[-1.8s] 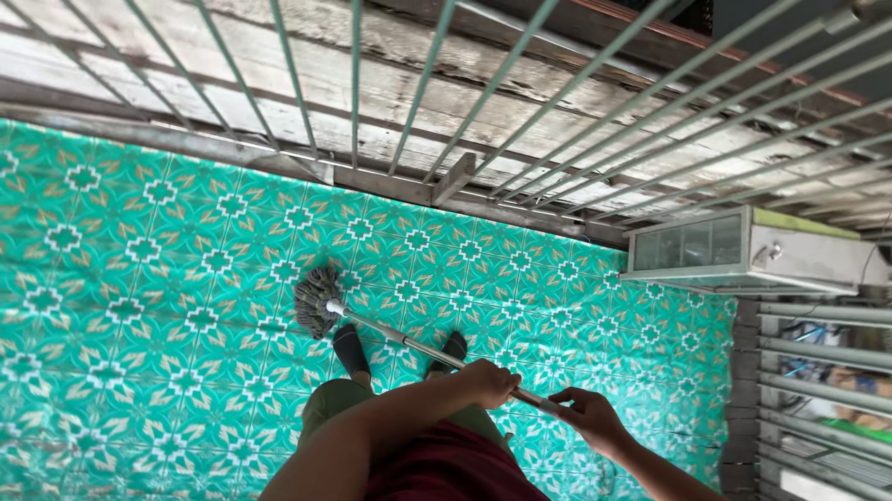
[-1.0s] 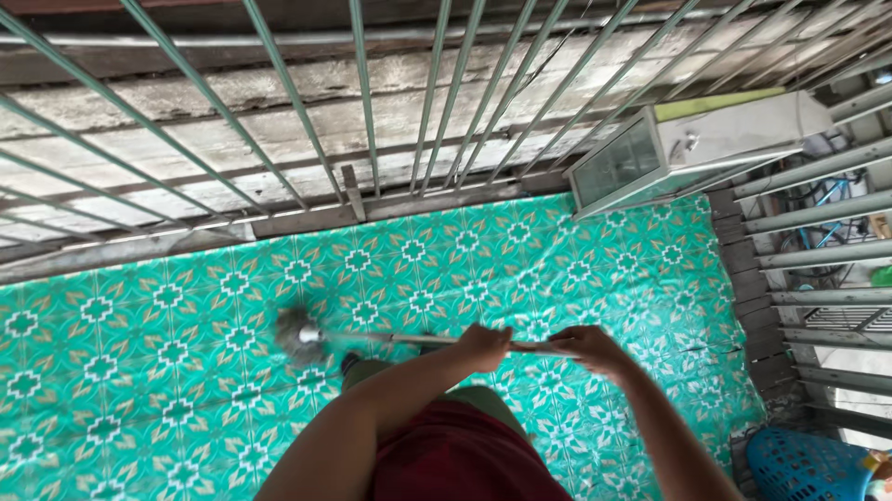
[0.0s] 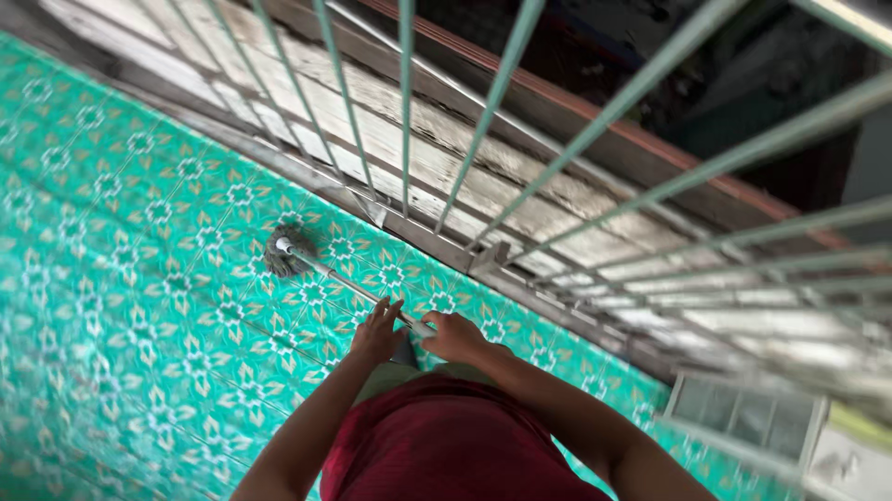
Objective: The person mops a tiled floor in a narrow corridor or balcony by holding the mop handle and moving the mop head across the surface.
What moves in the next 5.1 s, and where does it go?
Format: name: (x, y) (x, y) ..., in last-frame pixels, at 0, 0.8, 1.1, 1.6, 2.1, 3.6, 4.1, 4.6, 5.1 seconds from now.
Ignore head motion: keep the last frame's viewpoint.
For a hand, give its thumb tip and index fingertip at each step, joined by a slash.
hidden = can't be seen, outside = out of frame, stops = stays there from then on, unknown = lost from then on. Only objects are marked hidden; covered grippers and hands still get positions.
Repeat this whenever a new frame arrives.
gray string mop with metal handle: (332, 274) (422, 282) (463, 304) (570, 365) (605, 367) (480, 321) (353, 277) (249, 244) (327, 264)
left hand: (405, 334)/(401, 302) (501, 326)/(479, 317) (542, 357)/(518, 355) (652, 426)/(644, 422) (657, 423)/(638, 413) (568, 352)/(538, 347) (443, 303)/(425, 296) (309, 216)/(321, 214) (395, 244)/(396, 237)
right hand: (425, 346)/(424, 323) (520, 349)/(524, 334) (564, 385)/(572, 368) (683, 446)/(654, 406) (713, 463)/(673, 423) (611, 379)/(573, 351) (469, 321)/(443, 302) (305, 250)/(286, 218) (419, 280)/(390, 249)

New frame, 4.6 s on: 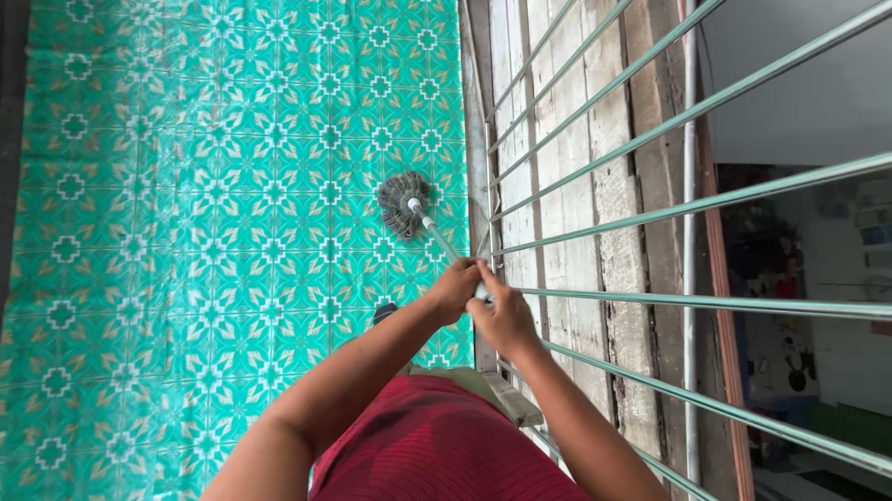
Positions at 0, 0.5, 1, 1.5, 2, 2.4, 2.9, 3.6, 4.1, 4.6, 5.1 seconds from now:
gray string mop with metal handle: (436, 235) (449, 297) (453, 420) outside outside (363, 423) (343, 257) (296, 40) outside outside outside
left hand: (483, 262)/(487, 264) (493, 334)/(498, 327) (497, 478)/(498, 469) outside outside outside/(374, 500) (322, 406)/(338, 398) (258, 129)/(275, 136) outside outside outside
right hand: (470, 303)/(482, 262) (491, 400)/(500, 352) outside outside outside outside (380, 361)/(384, 318) (330, 139)/(340, 122) outside outside outside

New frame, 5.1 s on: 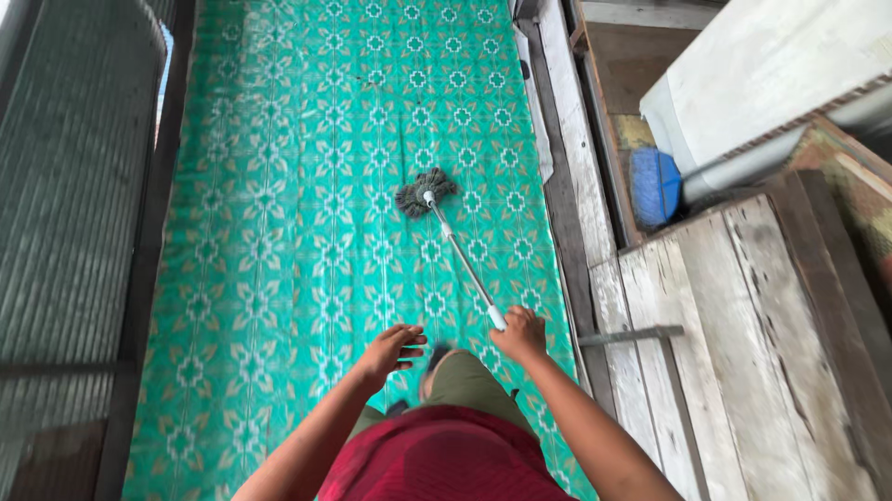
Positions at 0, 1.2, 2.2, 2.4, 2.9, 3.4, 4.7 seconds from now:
gray string mop with metal handle: (452, 238) outside outside outside outside outside outside
left hand: (410, 328)/(420, 330) outside outside outside outside outside outside
right hand: (496, 327)/(506, 321) outside outside outside outside outside outside

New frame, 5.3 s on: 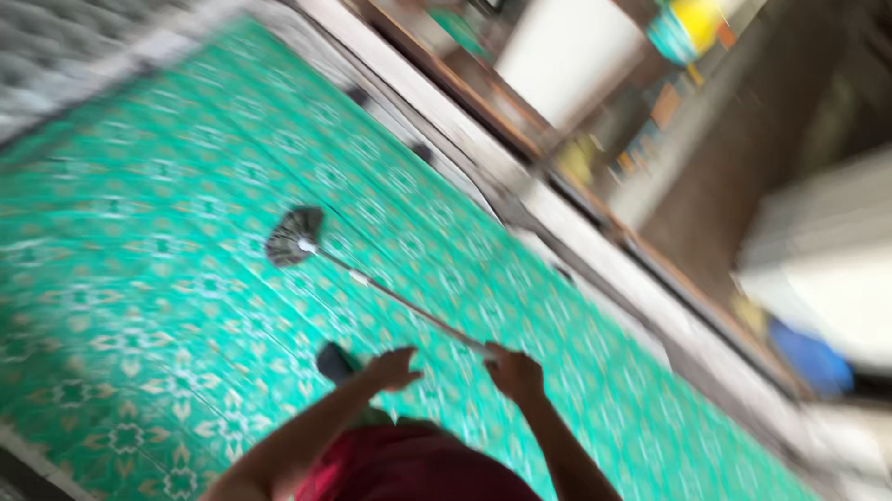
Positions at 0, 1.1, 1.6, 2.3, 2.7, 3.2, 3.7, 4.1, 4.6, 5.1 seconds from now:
gray string mop with metal handle: (368, 281) (523, 408) (417, 275) (438, 282) (570, 415) (640, 469) outside outside outside outside
left hand: (424, 380)/(417, 351) (531, 474)/(533, 454) (425, 331)/(427, 303) (435, 330)/(435, 302) (549, 454)/(554, 442) outside/(605, 488) outside outside outside outside
right hand: (487, 369)/(488, 347) outside (464, 367)/(471, 353) (492, 381)/(484, 365) outside outside outside outside outside outside

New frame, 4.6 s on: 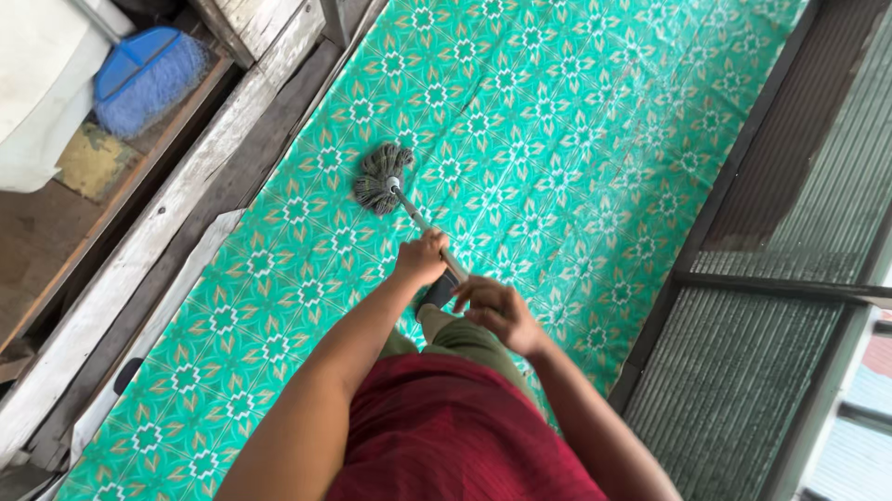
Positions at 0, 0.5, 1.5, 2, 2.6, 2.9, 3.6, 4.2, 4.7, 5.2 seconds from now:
gray string mop with metal handle: (420, 221) (462, 144) outside outside outside outside outside outside outside outside
left hand: (444, 261)/(441, 246) (474, 180)/(469, 172) (546, 3)/outside outside outside outside outside outside outside outside
right hand: (466, 319)/(467, 321) (543, 150)/(524, 160) outside outside outside outside outside outside outside outside

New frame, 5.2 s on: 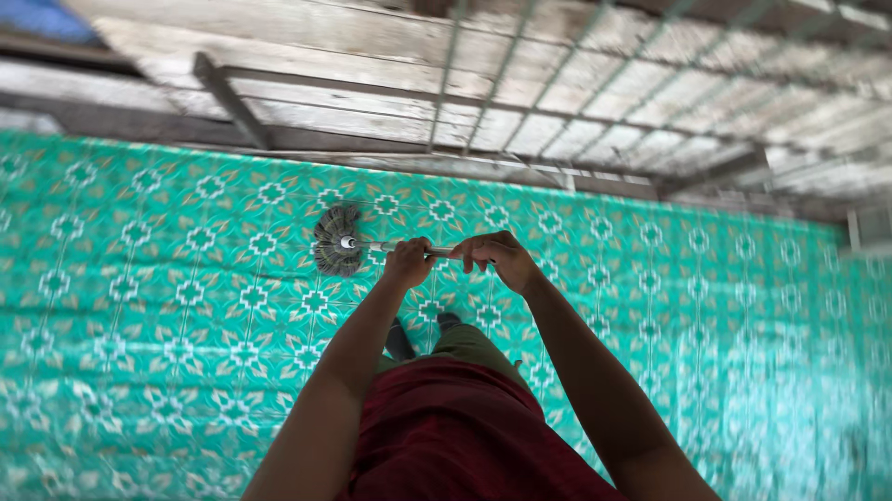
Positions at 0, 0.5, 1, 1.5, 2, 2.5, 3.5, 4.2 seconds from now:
gray string mop with metal handle: (397, 248) (378, 245) (351, 247) (180, 213) (38, 182) outside outside outside
left hand: (434, 258)/(426, 249) (437, 246)/(427, 237) (421, 264)/(411, 253) (282, 275)/(259, 268) (143, 248)/(139, 250) outside outside outside
right hand: (480, 252)/(476, 265) (480, 239)/(458, 247) (471, 268)/(452, 259) (302, 222)/(276, 218) (189, 181)/(150, 174) (13, 126)/outside outside outside

